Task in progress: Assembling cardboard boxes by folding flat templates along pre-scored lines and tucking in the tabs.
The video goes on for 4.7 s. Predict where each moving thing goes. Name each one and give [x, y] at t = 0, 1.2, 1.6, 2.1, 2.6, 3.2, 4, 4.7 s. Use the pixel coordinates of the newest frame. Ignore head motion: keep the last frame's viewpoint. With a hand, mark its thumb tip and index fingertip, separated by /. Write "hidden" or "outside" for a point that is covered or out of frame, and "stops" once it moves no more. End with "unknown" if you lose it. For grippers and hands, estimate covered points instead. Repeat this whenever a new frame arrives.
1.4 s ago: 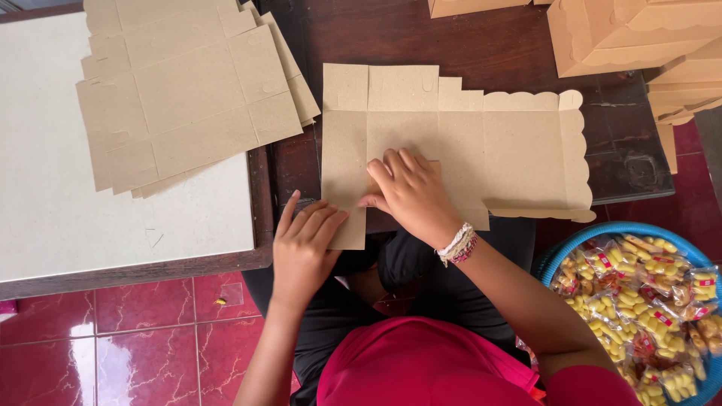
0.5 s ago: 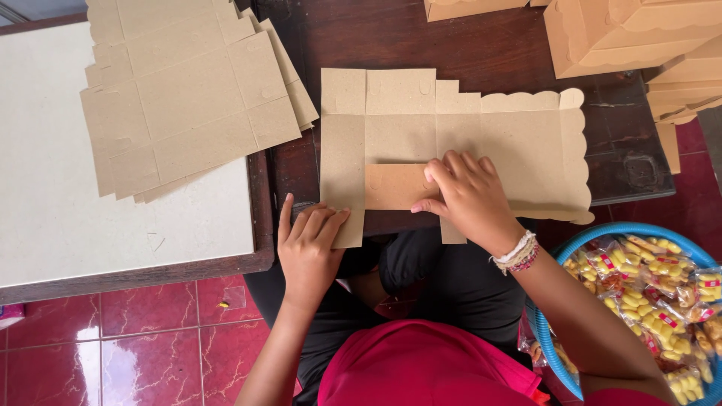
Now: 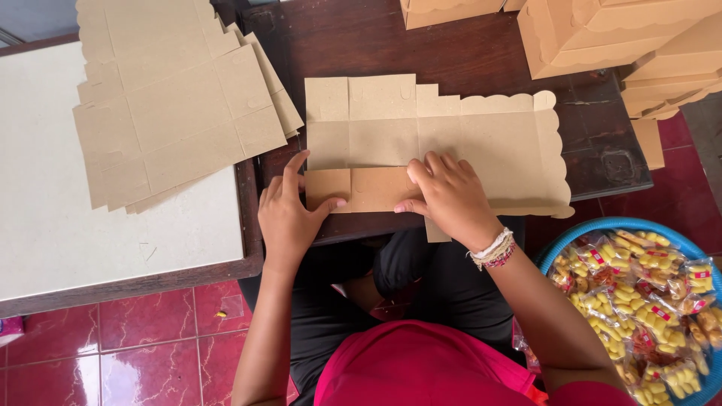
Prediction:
left hand: [341, 200]/[302, 155] [323, 206]/[321, 173] [387, 224]/[393, 198] [396, 233]/[394, 194] [396, 228]/[394, 201] [373, 141]/[365, 117] [361, 145]/[328, 114] [326, 222]/[320, 217]
right hand: [400, 208]/[420, 183] [399, 208]/[421, 184] [399, 208]/[420, 187] [383, 100]/[375, 52] [381, 146]/[366, 126] [381, 153]/[364, 121] [425, 145]/[402, 111] [382, 200]/[362, 176]

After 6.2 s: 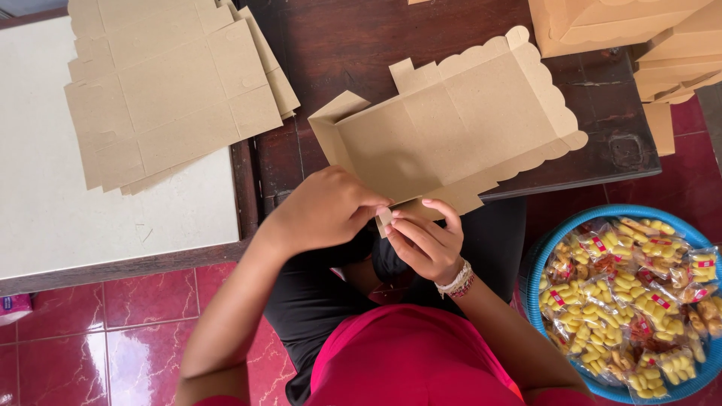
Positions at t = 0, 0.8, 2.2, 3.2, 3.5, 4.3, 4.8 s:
scalloped cardboard box template: [442, 138] [445, 135] [447, 131] [443, 131] [391, 148] [350, 173] [329, 184]
left hand: [379, 207]/[385, 216] [390, 207]/[401, 208] [383, 220]/[391, 213] [388, 194]/[401, 189] [459, 228]/[458, 198] [388, 230]/[394, 221] [352, 226]/[367, 222]
right hand: [393, 221]/[388, 236] [392, 221]/[386, 229] [393, 202]/[415, 191] [486, 202]/[477, 194] [434, 246]/[469, 222] [489, 195]/[493, 171] [469, 200]/[482, 204]

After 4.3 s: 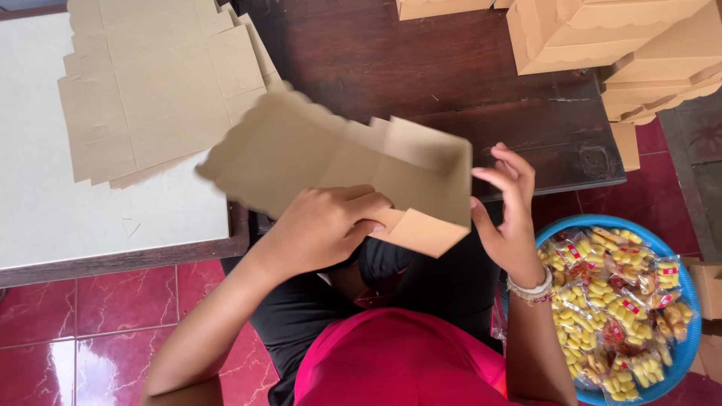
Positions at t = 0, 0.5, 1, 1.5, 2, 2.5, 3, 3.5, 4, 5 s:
scalloped cardboard box template: [344, 169] [323, 181] [320, 181] [313, 175] stops
left hand: [379, 224]/[385, 216] [344, 222]/[358, 218] [345, 220]/[361, 232] [381, 208]/[409, 205] [409, 187]/[379, 198] [388, 183]/[418, 175] [391, 187]/[418, 178] [407, 191]/[418, 181] [413, 185]/[416, 178] [409, 184]/[413, 178]
right hand: [473, 195]/[476, 172] [455, 198]/[467, 202] [450, 181]/[466, 180] [431, 195]/[410, 187] [424, 193]/[422, 199] [425, 198]/[414, 202] [425, 196]/[416, 202] [420, 193]/[417, 201] [425, 195]/[417, 200] [427, 191]/[417, 194]

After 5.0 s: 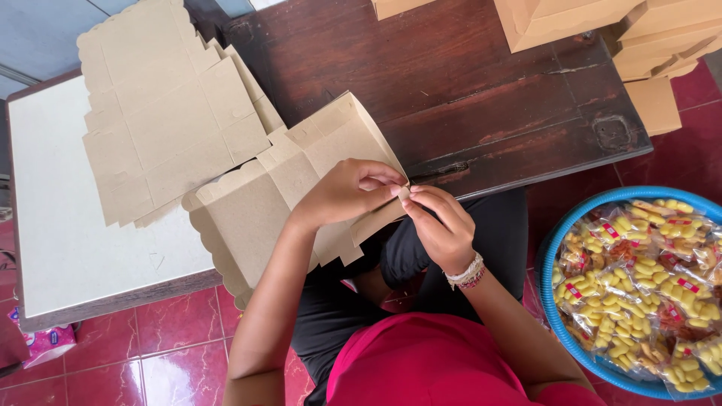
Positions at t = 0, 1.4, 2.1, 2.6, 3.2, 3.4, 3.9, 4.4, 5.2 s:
scalloped cardboard box template: [293, 196] [296, 200] [293, 200] [292, 199] [288, 200] [287, 200] [290, 197] [295, 171] [302, 164]
left hand: [398, 191]/[404, 182] [403, 190]/[405, 186] [398, 189]/[406, 177] [352, 278]/[336, 242] [325, 255]/[326, 245] [314, 257]/[317, 250] [303, 242]/[303, 245] [329, 199]/[322, 205] [343, 189]/[338, 189]
right hand: [412, 197]/[402, 202] [421, 195]/[411, 204] [409, 186]/[394, 186] [399, 182]/[402, 197] [363, 210]/[358, 218] [370, 212]/[365, 226] [374, 214]/[375, 235] [359, 211]/[364, 226] [359, 223]/[354, 233]

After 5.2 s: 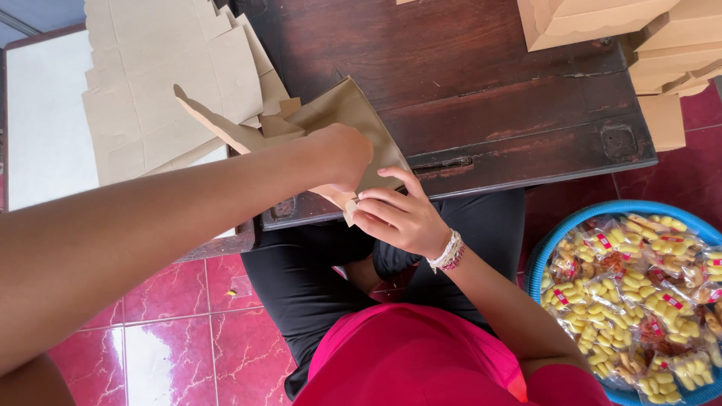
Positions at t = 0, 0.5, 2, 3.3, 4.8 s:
scalloped cardboard box template: [307, 142] [308, 141] [305, 141] [307, 137] [335, 126]
left hand: [345, 173]/[340, 172] [347, 170]/[343, 168] [353, 174]/[346, 177] [361, 194]/[359, 194] [320, 128]/[342, 120]
right hand: [360, 207]/[354, 217] [353, 208]/[352, 218] [353, 208]/[348, 216] [360, 189]/[378, 192] [415, 179]/[400, 163]

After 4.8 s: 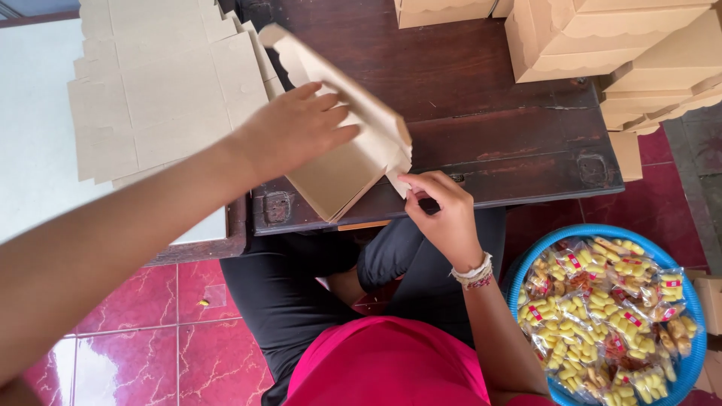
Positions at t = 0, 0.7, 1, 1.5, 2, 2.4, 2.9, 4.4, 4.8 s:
scalloped cardboard box template: [338, 135] [362, 124] [364, 125] [346, 122] [328, 131] [336, 123] [338, 124] [315, 129] [323, 127]
left hand: [324, 136]/[346, 130] [349, 204]/[358, 197] [329, 200]/[338, 203] [340, 207]/[349, 204] [345, 201]/[347, 201] [340, 193]/[341, 192] [338, 205]/[328, 211] [353, 182]/[358, 182] [353, 183]/[359, 182]
right hand: [412, 191]/[400, 175] [410, 177]/[407, 181] [409, 177]/[411, 176] [388, 183]/[388, 181] [392, 188]/[356, 172] [389, 192]/[364, 185] [385, 172]/[384, 170] [355, 196]/[352, 199] [355, 193]/[351, 200]

